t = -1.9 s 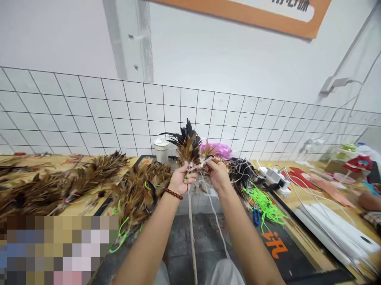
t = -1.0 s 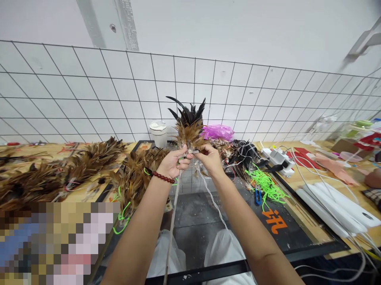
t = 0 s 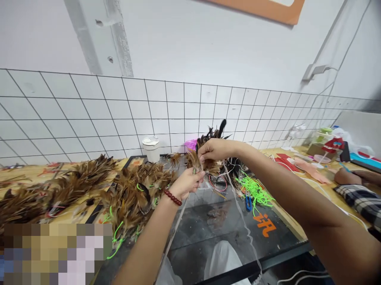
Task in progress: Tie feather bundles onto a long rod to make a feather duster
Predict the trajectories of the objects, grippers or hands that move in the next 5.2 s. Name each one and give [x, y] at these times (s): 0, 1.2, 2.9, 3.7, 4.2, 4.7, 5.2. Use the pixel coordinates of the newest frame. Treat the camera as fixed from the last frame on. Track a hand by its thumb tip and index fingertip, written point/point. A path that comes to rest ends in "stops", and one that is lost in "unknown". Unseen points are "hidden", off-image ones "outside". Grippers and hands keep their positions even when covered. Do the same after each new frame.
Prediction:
feather duster on a long rod: [204, 162] [209, 154] [157, 144] [163, 145] [158, 145] [159, 145] [165, 146]
white string: [241, 214] [273, 213] [185, 192] [182, 158] [176, 156] [185, 191] [192, 194]
left hand: [208, 171]/[201, 174] [201, 160]/[203, 175] [156, 154]/[161, 156] [163, 155]/[170, 155] [155, 155]/[162, 153] [158, 156]/[163, 156] [165, 155]/[168, 158]
right hand: [202, 162]/[204, 164] [237, 170]/[241, 172] [173, 180]/[179, 182] [180, 156]/[182, 162] [180, 154]/[181, 160] unknown

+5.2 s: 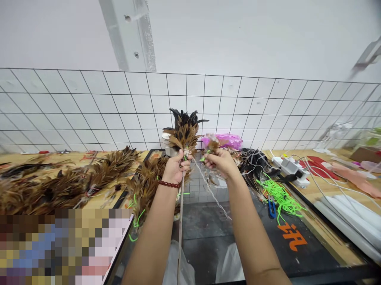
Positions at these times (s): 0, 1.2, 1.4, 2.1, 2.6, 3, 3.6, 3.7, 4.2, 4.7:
feather duster on a long rod: [185, 141] [192, 140] [193, 140] [187, 140] [201, 137] [240, 152] [252, 182] [253, 188] [249, 200] [236, 187]
white string: [211, 192] [211, 180] [211, 177] [216, 187] [267, 226] [273, 235] [283, 257] [280, 253] [280, 257] hidden
small brown feather bundle: [212, 147] [199, 144] hidden hidden hidden hidden hidden hidden hidden hidden
left hand: [184, 150]/[187, 153] [199, 152]/[195, 155] [199, 152]/[194, 156] [191, 148]/[189, 154] [209, 156]/[203, 155] [236, 166]/[232, 162] [237, 194]/[241, 192] [230, 197]/[236, 195] [230, 206]/[232, 207] [211, 203]/[207, 200]
right hand: [203, 157]/[205, 159] [195, 154]/[196, 153] [207, 149]/[205, 142] [206, 161]/[204, 165] [211, 150]/[212, 154] [214, 147]/[217, 148] [226, 169]/[228, 169] [226, 172]/[228, 174] [220, 180]/[221, 181] unknown

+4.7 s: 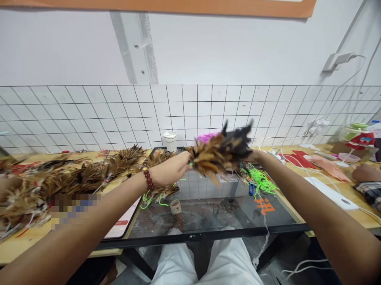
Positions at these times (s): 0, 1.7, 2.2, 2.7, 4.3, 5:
feather duster on a long rod: [208, 158] [162, 164] [167, 153] [187, 144] [199, 138] [201, 147]
white string: hidden [203, 203] [197, 197] [210, 198] [230, 194] [241, 198]
small brown feather bundle: hidden hidden [178, 168] [186, 145] hidden hidden
left hand: [194, 168]/[190, 166] [159, 169]/[164, 172] [171, 160]/[168, 167] [181, 145]/[190, 154] [199, 147]/[198, 152] [197, 158]/[197, 157]

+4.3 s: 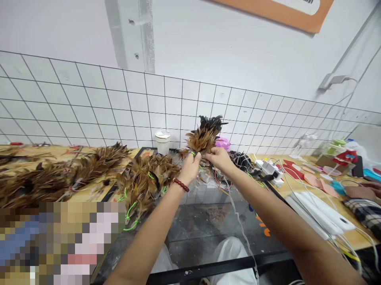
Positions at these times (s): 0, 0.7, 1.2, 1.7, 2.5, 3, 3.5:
feather duster on a long rod: [201, 142] [203, 154] [221, 177] [212, 165] [192, 151] [164, 152] [163, 154]
white string: [237, 214] [255, 224] [251, 221] [261, 228] [223, 219] [200, 218] [196, 221]
left hand: [201, 154]/[199, 159] [197, 167]/[196, 165] [205, 180]/[212, 170] [199, 175]/[195, 173] [192, 164]/[185, 168] [163, 161]/[165, 166] [162, 163]/[166, 168]
right hand: [203, 155]/[205, 158] [212, 155]/[208, 157] [202, 161]/[201, 163] [231, 171]/[233, 174] [196, 169]/[197, 172] [176, 180]/[179, 188] [179, 182]/[185, 179]

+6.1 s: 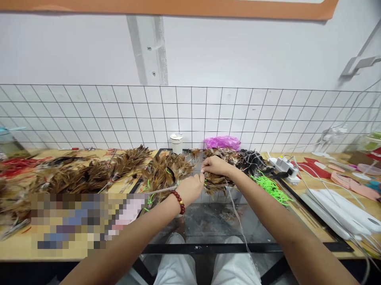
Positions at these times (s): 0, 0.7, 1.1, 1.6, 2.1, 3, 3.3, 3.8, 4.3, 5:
feather duster on a long rod: [213, 180] [195, 152] [180, 154] [162, 163] [157, 158] [177, 157] [185, 150] [194, 150] [198, 153] [182, 153]
white string: [236, 212] [254, 207] [249, 200] [212, 219] [193, 212] [200, 208] [202, 202] [213, 209] [214, 213] [217, 211]
small brown feather bundle: hidden hidden hidden hidden hidden [198, 174] [209, 152] [200, 154] [205, 156] hidden
left hand: [198, 182]/[202, 178] [188, 166]/[182, 169] [182, 164]/[179, 171] [165, 173]/[164, 179] [159, 169]/[163, 171] [177, 166]/[179, 170] [178, 154]/[187, 164] [199, 160]/[193, 168] [200, 166]/[195, 169] [183, 166]/[177, 168]
right hand: [203, 170]/[203, 172] [225, 172]/[227, 174] [228, 175]/[230, 180] [204, 178]/[205, 181] [196, 167]/[194, 167] [196, 181]/[204, 183] [203, 160]/[205, 163] [194, 162]/[197, 164] [197, 165]/[198, 167] [193, 176]/[191, 182]

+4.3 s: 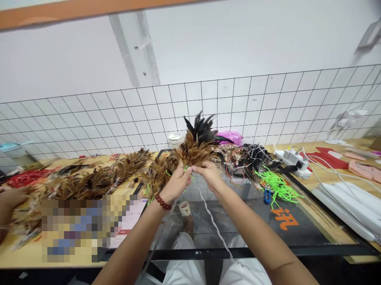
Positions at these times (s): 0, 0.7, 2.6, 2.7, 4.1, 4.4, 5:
feather duster on a long rod: [192, 154] [176, 155] [162, 167] [171, 170] [169, 178] [173, 175] [183, 180]
white string: [212, 218] [216, 216] [232, 220] [218, 231] [205, 227] [212, 224] [209, 238]
left hand: [195, 168]/[191, 171] [178, 169]/[171, 171] [160, 180]/[157, 189] [162, 187]/[163, 190] [166, 191]/[165, 198] [164, 187]/[166, 197] [178, 193]/[177, 199]
right hand: [191, 167]/[194, 169] [189, 179]/[187, 185] [201, 208]/[204, 213] unknown

